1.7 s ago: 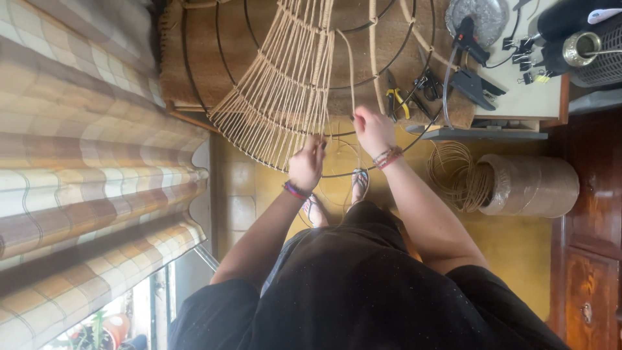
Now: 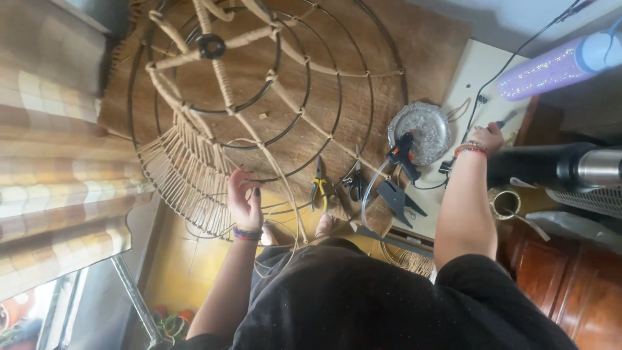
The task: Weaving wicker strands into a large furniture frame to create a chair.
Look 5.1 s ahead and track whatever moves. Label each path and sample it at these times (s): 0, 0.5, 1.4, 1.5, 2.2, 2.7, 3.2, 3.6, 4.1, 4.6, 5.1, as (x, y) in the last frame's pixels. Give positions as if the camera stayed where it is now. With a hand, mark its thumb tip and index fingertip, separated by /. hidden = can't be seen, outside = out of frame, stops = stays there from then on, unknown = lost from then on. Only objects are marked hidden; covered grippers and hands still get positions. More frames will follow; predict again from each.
long knife: (503, 121) (393, 192) (254, 235) (256, 212) (236, 176) (358, 218) (324, 179) (320, 138) (299, 165) stops
long tan wicker strand: (282, 185) (260, 192) (222, 205) (221, 204) (227, 198) (223, 199) (221, 212) (219, 216) (212, 208) (209, 232) (221, 211)
left hand: (253, 188)/(240, 169) (228, 206)/(220, 176) (216, 173)/(223, 179) (218, 172)/(224, 178) (218, 170)/(227, 178) (213, 173)/(224, 177) (218, 178)/(227, 186) (217, 186)/(227, 189) (206, 199)/(215, 201) (197, 210)/(208, 223) (177, 213)/(182, 199)
right hand: (495, 124)/(488, 117) (384, 220)/(397, 206) (256, 281)/(254, 264) (270, 263)/(273, 241) (243, 228)/(236, 202) (344, 259)/(349, 242) (326, 214)/(330, 191) (324, 171)/(324, 155) (214, 168)/(199, 175) (213, 251)/(219, 253) (241, 206)/(243, 195)

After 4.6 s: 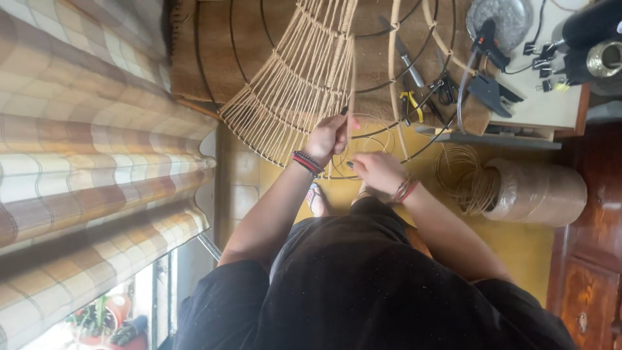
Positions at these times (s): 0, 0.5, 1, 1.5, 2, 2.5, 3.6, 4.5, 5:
long tan wicker strand: (350, 141) (351, 122) (369, 140) (349, 139) (356, 135) (361, 138) (359, 92) (372, 100) (357, 146)
left hand: (342, 114)/(355, 125) (318, 126)/(322, 108) (334, 128)/(326, 135) (332, 123)/(326, 137) (335, 127)/(337, 136) (331, 127)/(332, 135) (337, 120)/(348, 127) (360, 125)/(350, 138) (346, 116)/(353, 140)
right hand: (353, 164)/(355, 167) (360, 120)/(360, 108) (386, 151)/(378, 139) (362, 152)/(356, 144) (376, 118)/(375, 123) (380, 156)/(383, 156) (390, 17)/(378, 24) (381, 59)/(367, 66) (363, 163)/(359, 166)

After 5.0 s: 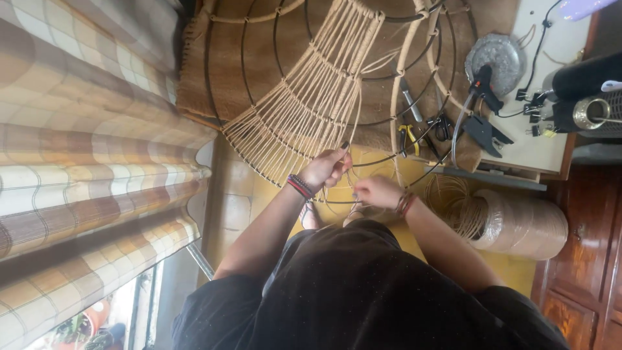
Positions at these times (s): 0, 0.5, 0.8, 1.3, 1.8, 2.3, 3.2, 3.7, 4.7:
long tan wicker strand: (352, 175) (372, 153) (354, 180) (368, 171) (365, 181) (368, 162) (353, 176) (349, 183) (349, 200)
left hand: (343, 146)/(348, 169) (345, 145)/(358, 156) (351, 149)/(352, 169) (352, 151)/(355, 161) (357, 153)/(359, 158) (356, 159)/(348, 168) (342, 154)/(359, 166) (350, 156)/(350, 174) (326, 157)/(332, 129)
right hand: (356, 191)/(353, 193) (399, 143)/(392, 154) (367, 200)/(368, 203) (377, 170)/(372, 166) (375, 209)/(374, 208) (386, 141)/(370, 133) (363, 211)/(360, 213) (364, 207)/(360, 211) (380, 196)/(375, 199)

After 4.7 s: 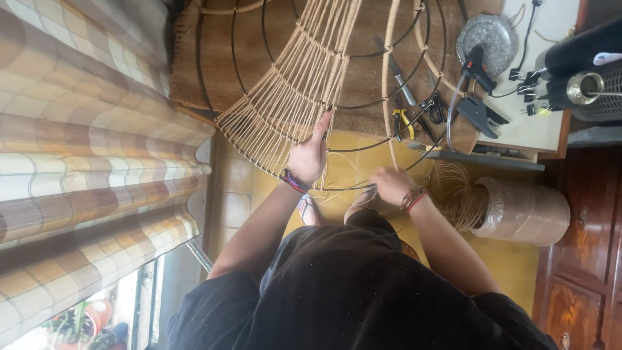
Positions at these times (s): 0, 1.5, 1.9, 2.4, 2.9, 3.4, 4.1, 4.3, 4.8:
long tan wicker strand: (345, 185) (361, 55) (359, 40) (362, 34) (361, 64) (363, 48) (353, 132) (354, 112) (348, 82)
left hand: (319, 141)/(324, 111) (365, 77)/(364, 73) (343, 9)/outside outside/(355, 2) outside (371, 101)/(369, 112) (354, 107)/(363, 114) (354, 101)/(357, 120) (343, 103)/(351, 120)
right hand: (376, 180)/(371, 184) (357, 63)/(362, 68) (364, 45)/(359, 40) (366, 19)/(367, 12) outside/(376, 6) outside/(376, 11) (360, 181)/(365, 187) (371, 123)/(366, 107) (360, 75)/(358, 68)

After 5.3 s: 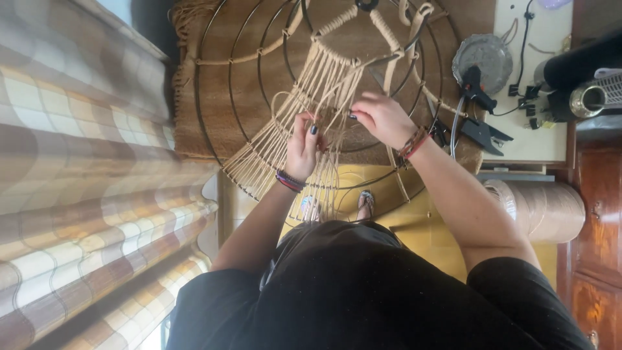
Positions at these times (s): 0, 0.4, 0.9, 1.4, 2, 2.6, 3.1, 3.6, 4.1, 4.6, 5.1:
long tan wicker strand: (335, 112) (334, 103) (334, 107) (354, 130) (364, 159) (360, 159) (365, 167) (367, 162) (371, 177) (370, 174) (363, 165)
left hand: (310, 126)/(316, 116) (315, 114)/(291, 89) (319, 116)/(293, 91) (357, 160)/(352, 147) (359, 169)/(351, 158) (357, 162)/(358, 163) (355, 163)/(355, 172) (355, 157)/(358, 171) (361, 164)/(354, 164) (362, 168)/(355, 163) (358, 166)/(346, 152)
right hand: (354, 114)/(356, 115) (354, 116)/(357, 118) (352, 117)/(355, 119) (391, 108)/(368, 119) (374, 170)/(365, 157) (385, 192)/(374, 188) (370, 213)/(371, 210) (393, 172)/(377, 165) (369, 198)/(365, 199) (374, 187)/(367, 183) (382, 185)/(366, 165)

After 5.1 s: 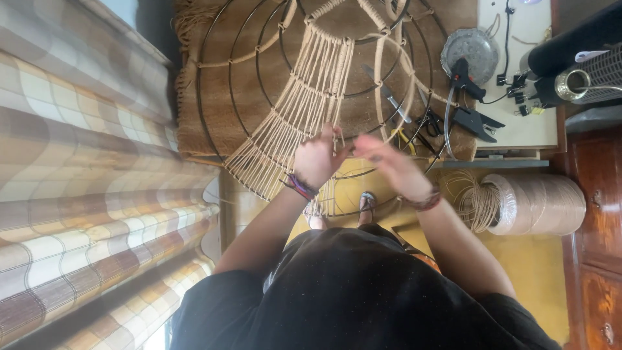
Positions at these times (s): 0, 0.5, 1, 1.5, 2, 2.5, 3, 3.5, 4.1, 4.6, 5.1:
long tan wicker strand: (358, 148) (368, 145) (352, 149) (358, 48) (354, 41) (373, 103) (359, 85) (357, 137) (359, 134) (393, 29) (357, 125)
left hand: (353, 149)/(340, 137) (346, 148)/(336, 133) (335, 139)/(338, 107) (370, 84)/(351, 56) (383, 66)/(381, 40) (349, 111)/(365, 89) (349, 105)/(360, 114) (355, 131)/(364, 145) (356, 128)/(362, 151) (345, 132)/(359, 131) (347, 125)/(359, 150)
right hand: (377, 165)/(361, 148) (395, 134)/(377, 125) (391, 111)/(370, 99) (378, 37)/(358, 26) (363, 58)/(362, 2) (380, 135)/(377, 120) (424, 138)/(411, 135) (372, 171)/(373, 172) (378, 163)/(370, 160) (505, 18)/(490, 8) (373, 184)/(380, 187)

